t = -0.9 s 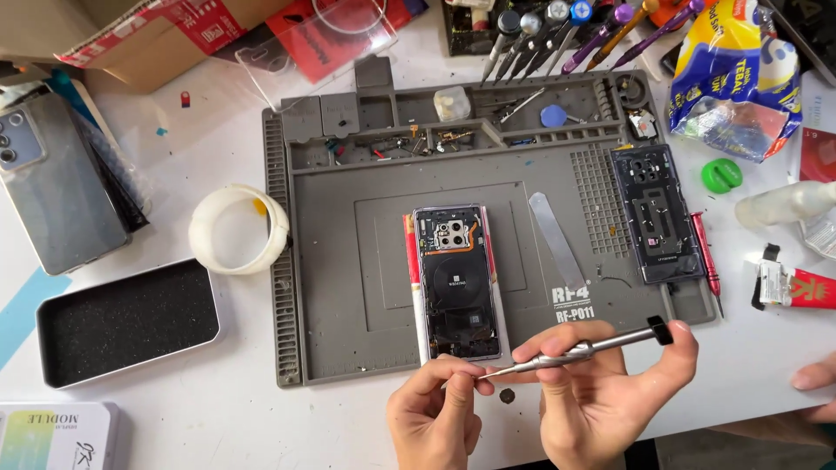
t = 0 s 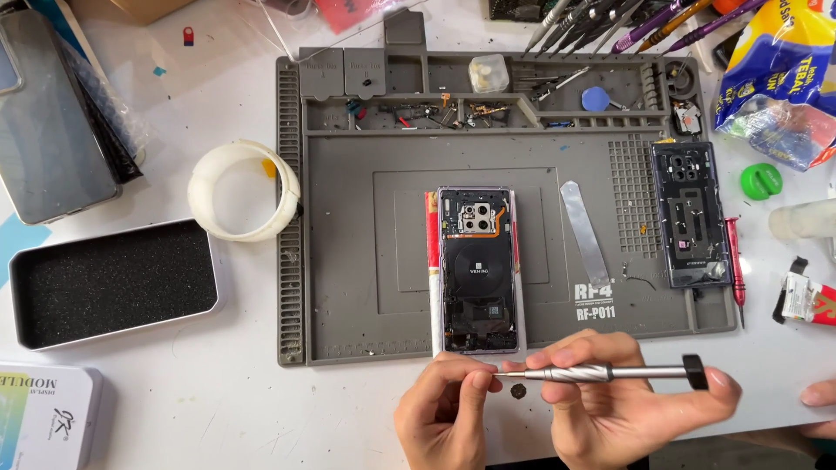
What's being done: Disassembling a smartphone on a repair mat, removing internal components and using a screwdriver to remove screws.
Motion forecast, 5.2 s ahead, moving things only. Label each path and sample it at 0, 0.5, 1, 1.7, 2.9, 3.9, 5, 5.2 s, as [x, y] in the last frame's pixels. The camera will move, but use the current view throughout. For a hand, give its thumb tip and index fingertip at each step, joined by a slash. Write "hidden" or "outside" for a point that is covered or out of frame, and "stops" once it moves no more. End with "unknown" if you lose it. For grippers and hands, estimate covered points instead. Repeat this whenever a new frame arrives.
silver precision screwdriver with black cap: [601, 373] [570, 289] [592, 252] [540, 200] [519, 249] [493, 311] [503, 311] [507, 308]
left hand: [482, 369]/[493, 381] [502, 357]/[502, 346] [472, 316]/[451, 273] [481, 295]/[446, 258] [480, 333]/[453, 309] [468, 331]/[447, 312] [483, 351]/[458, 318] [483, 355]/[457, 323]
right hand: [551, 369]/[688, 372] [549, 316]/[631, 232] [576, 267]/[661, 202] [513, 215]/[606, 156] [501, 260]/[571, 225] [475, 326]/[516, 320] [509, 341]/[539, 328] [505, 330]/[542, 322]

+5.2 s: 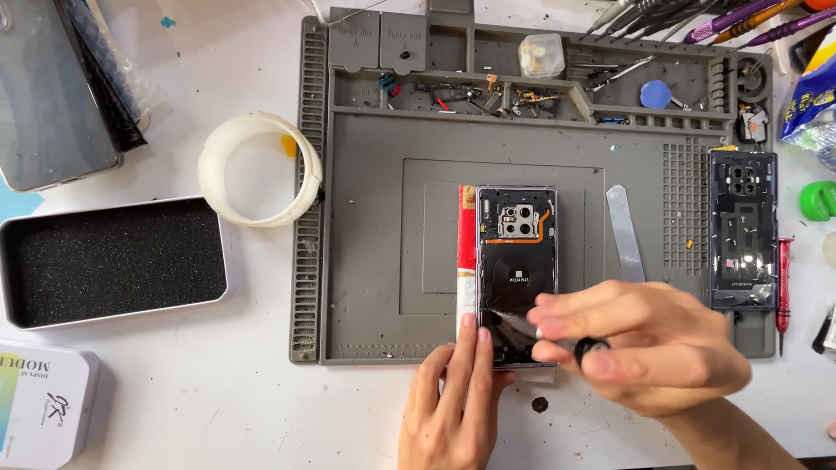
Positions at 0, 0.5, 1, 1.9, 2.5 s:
silver precision screwdriver with black cap: [549, 334] [554, 331] [554, 326] outside outside
left hand: [508, 373]/[481, 335] [511, 369]/[489, 363] [510, 362]/[495, 353] [669, 242]/[647, 252] [714, 226]/[707, 234]
right hand: [542, 356]/[592, 357] [532, 340]/[583, 345] [540, 348]/[592, 344] outside outside

